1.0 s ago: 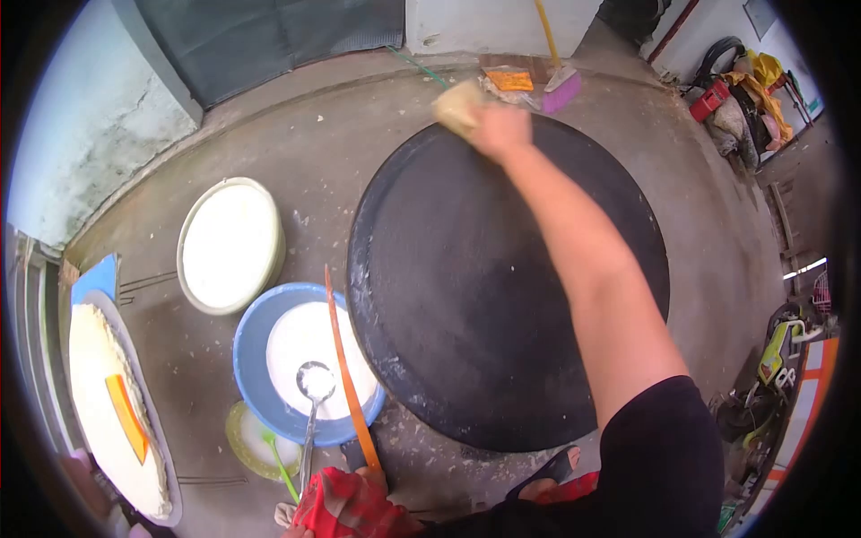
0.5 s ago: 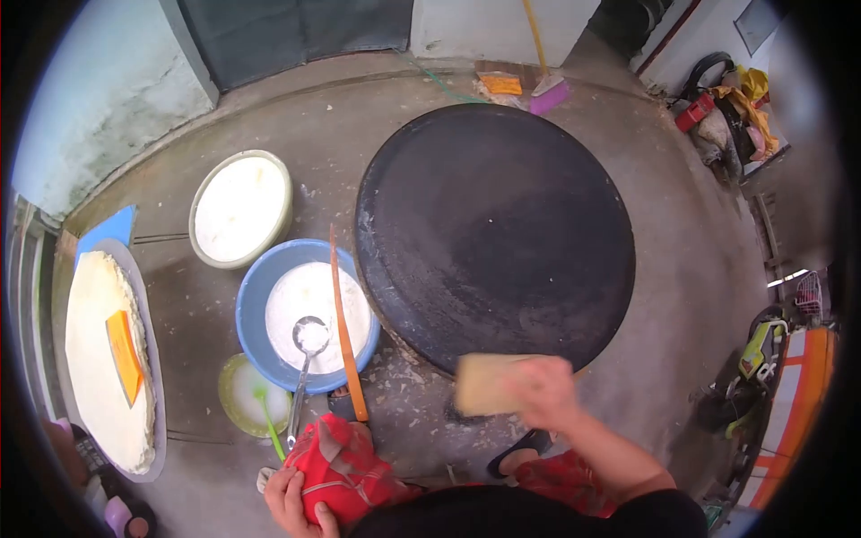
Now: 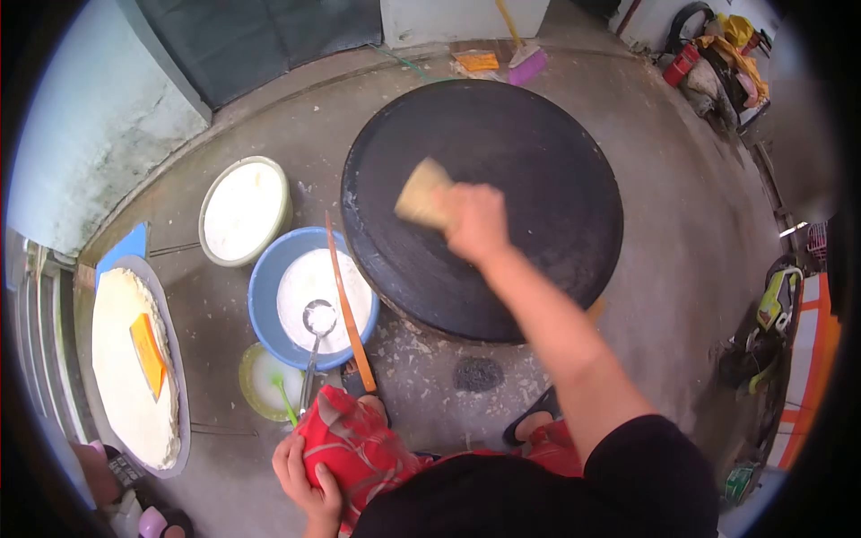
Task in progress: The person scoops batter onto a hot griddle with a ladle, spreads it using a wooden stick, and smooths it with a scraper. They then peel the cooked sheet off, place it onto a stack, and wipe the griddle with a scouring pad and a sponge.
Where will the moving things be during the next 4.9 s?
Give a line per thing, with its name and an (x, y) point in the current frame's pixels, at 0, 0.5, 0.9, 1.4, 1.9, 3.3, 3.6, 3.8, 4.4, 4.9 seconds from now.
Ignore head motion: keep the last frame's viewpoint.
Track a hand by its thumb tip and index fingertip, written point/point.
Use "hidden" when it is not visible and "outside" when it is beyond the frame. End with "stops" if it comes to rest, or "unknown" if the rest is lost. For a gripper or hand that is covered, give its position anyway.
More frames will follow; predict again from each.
tan rectangular sponge: (428, 196) (531, 208) (496, 394) (588, 316) (585, 323) stops
long wooden spreading stick: (346, 309) (346, 309) (346, 309) (346, 309) (346, 309) (288, 374) (294, 378) (292, 375) (315, 364) (403, 344)
left hand: (322, 467)/(300, 442) (318, 472)/(300, 450) (331, 469)/(316, 447) (345, 464)/(327, 443) (336, 469)/(316, 448) (294, 437)/(302, 439) (283, 417)/(291, 418) (285, 426)/(293, 426) (291, 415)/(286, 416) (320, 354)/(327, 357)
right hand: (455, 220)/(444, 202) (541, 239)/(547, 216) (496, 407)/(508, 383) (581, 324)/(589, 318) (432, 397)/(431, 391) (301, 382)/(299, 374) (308, 385)/(302, 374) (313, 380)/(302, 373) (362, 383)/(340, 371) (481, 409)/(468, 385)

